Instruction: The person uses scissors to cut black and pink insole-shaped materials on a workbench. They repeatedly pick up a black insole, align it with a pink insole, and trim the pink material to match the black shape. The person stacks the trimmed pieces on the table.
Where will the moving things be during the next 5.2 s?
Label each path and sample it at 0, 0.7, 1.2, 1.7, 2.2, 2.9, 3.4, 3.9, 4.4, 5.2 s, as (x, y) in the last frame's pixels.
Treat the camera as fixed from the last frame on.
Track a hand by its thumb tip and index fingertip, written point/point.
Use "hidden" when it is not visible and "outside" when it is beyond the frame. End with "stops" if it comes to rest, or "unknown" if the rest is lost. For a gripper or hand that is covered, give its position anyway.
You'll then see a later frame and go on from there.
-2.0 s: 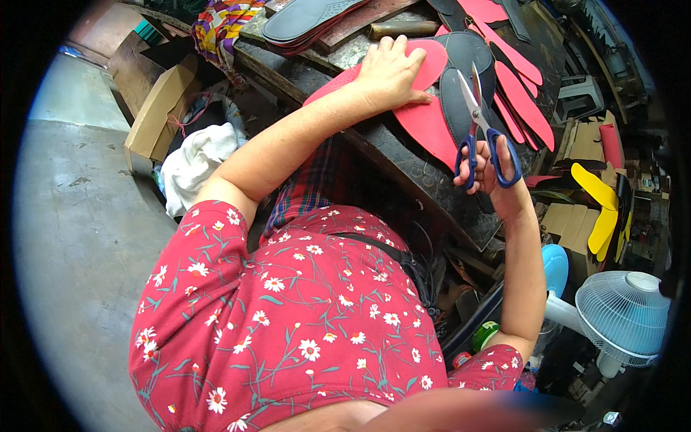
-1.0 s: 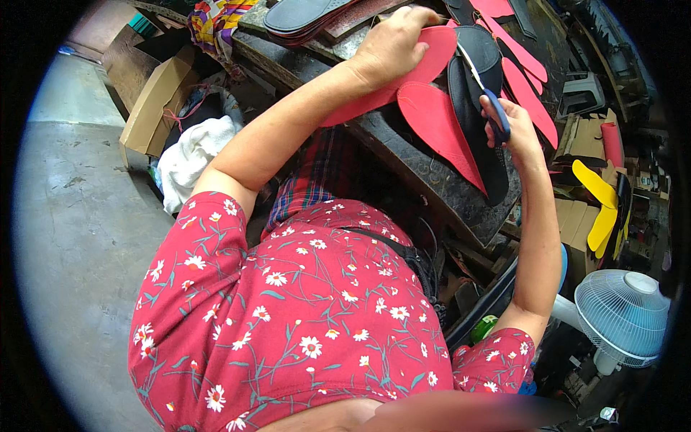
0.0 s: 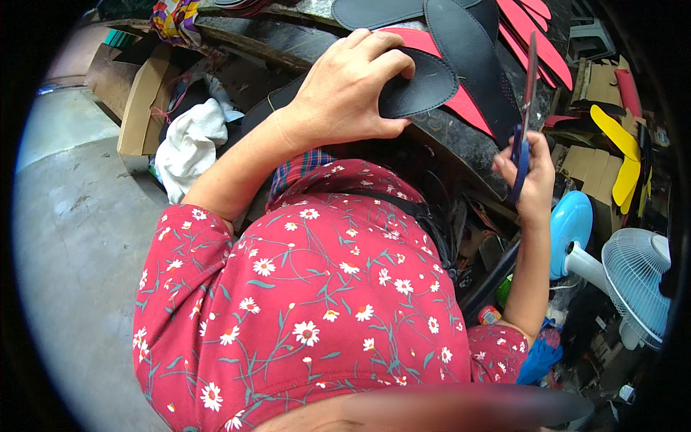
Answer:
blue-handled scissors: (525, 121) (492, 155) (515, 144) (585, 141) (504, 164) (488, 150) (565, 201) (489, 154) (480, 154) (528, 162)
black and pink stitched insole: (373, 95) (393, 86) (409, 109) (445, 93) (414, 68) (423, 78) (447, 111) (446, 118) stops
left hand: (402, 113)/(409, 72) (402, 114)/(413, 71) (424, 139)/(448, 101) (419, 94)/(420, 83) (394, 84)/(406, 54) (414, 97)/(423, 62) (425, 114)/(442, 99) (426, 90)/(437, 83) (414, 99)/(417, 93) (407, 124)/(426, 107)
right hand: (497, 155)/(511, 139) (492, 198)/(481, 182) (505, 186)/(495, 163) (552, 143)/(557, 139) (488, 191)/(513, 175) (492, 185)/(511, 165) (540, 202)/(561, 187) (496, 187)/(513, 173) (485, 187)/(503, 172) (521, 166)/(528, 164)

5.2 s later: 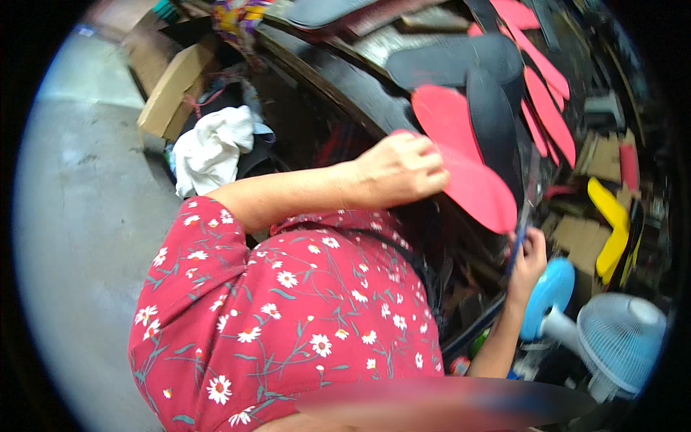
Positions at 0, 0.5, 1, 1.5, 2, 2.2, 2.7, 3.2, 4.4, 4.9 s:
blue-handled scissors: (521, 229) (536, 204) (536, 204) (539, 208) (539, 204) (526, 194) (493, 174) (529, 229) (507, 242) (523, 234)
black and pink stitched insole: (459, 181) outside (338, 3) stops
black and pink stitched insole: (497, 132) (497, 132) (497, 132) (480, 149) (466, 149) (468, 153) (470, 153) (466, 149) (470, 163) (456, 181)
left hand: (425, 180)/(446, 169) outside (436, 75)/(451, 30) (474, 176)/(482, 145) (458, 153)/(454, 108) (450, 163)/(449, 106) (452, 174)/(461, 106) (474, 179)/(503, 144) (446, 178)/(471, 149) (440, 205)/(474, 174)
right hand: (515, 232)/(522, 230) (524, 215)/(520, 214) (525, 217)/(519, 215) (532, 222)/(520, 215) (528, 216)/(518, 213) (510, 204)/(512, 203) (471, 193)/(474, 187) (511, 243)/(520, 242) (487, 255)/(511, 247) (499, 251)/(514, 238)

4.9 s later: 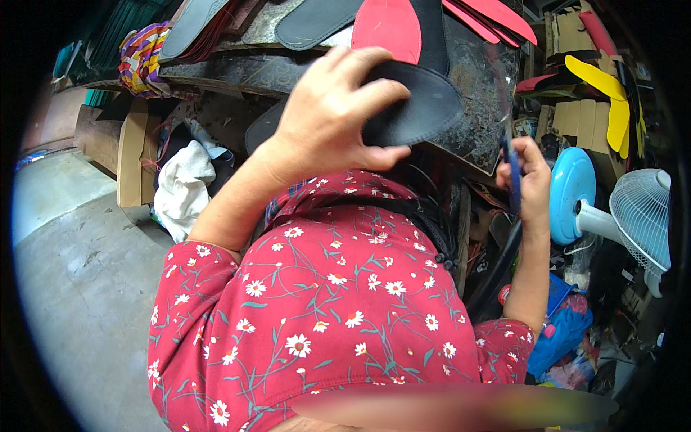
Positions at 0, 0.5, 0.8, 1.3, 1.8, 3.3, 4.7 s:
blue-handled scissors: (509, 135) (533, 97) (480, 114) (489, 123) (501, 103) (522, 115) (519, 110)
black and pink stitched insole: (367, 110) (345, 99) (311, 115) (305, 116) (344, 140) outside (171, 48)
black and pink stitched insole: (383, 59) (383, 59) (383, 59) (383, 59) (383, 59) (383, 59) (393, 119)
left hand: (394, 142)/(408, 93) (364, 86)/(390, 63) (322, 38)/(397, 69) (321, 44)/(392, 73) (396, 128)/(410, 103) (233, 17)/outside (366, 128)/(385, 107)
right hand: (489, 164)/(502, 144) (489, 137)/(509, 120) (472, 149)/(500, 116) (474, 157)/(501, 133) (483, 142)/(491, 127) (491, 127)/(503, 120) (489, 124)/(499, 111)

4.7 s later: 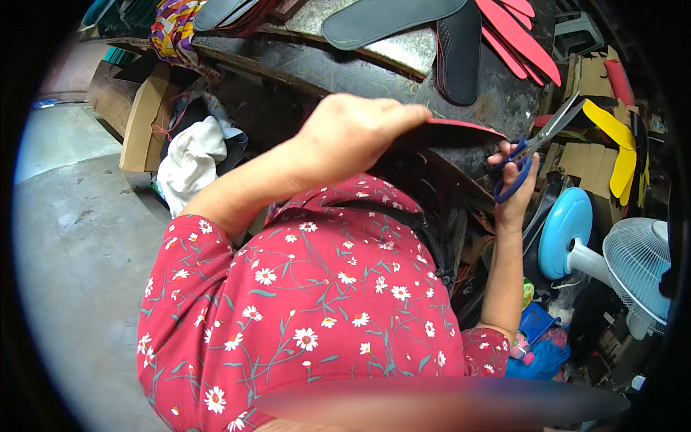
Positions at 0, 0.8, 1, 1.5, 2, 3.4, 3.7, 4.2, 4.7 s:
blue-handled scissors: (533, 145) (495, 158) (493, 163) (480, 173) (502, 155) (521, 131) (594, 159) (537, 146) (538, 152)
black and pink stitched insole: (421, 132) (375, 113) (373, 111) (385, 112) (379, 93) (400, 146) (458, 131) outside outside
black and pink stitched insole: (389, 15) (389, 15) (389, 15) (389, 15) (389, 15) (389, 15) (389, 15) (389, 15) (404, 7)
left hand: (391, 135)/(413, 119) (386, 138)/(390, 103) (385, 134)/(389, 96) (394, 142)/(398, 102) (400, 130)/(394, 86) (427, 177)/(447, 124) (405, 173)/(455, 108) (280, 1)/outside (427, 37)/outside
right hand: (504, 153)/(515, 142) (475, 183)/(497, 170) (475, 189)/(503, 169) (462, 203)/(483, 181) (479, 182)/(516, 160) (491, 168)/(496, 140) (563, 153)/(569, 137) (501, 157)/(516, 155) (503, 157)/(518, 157)

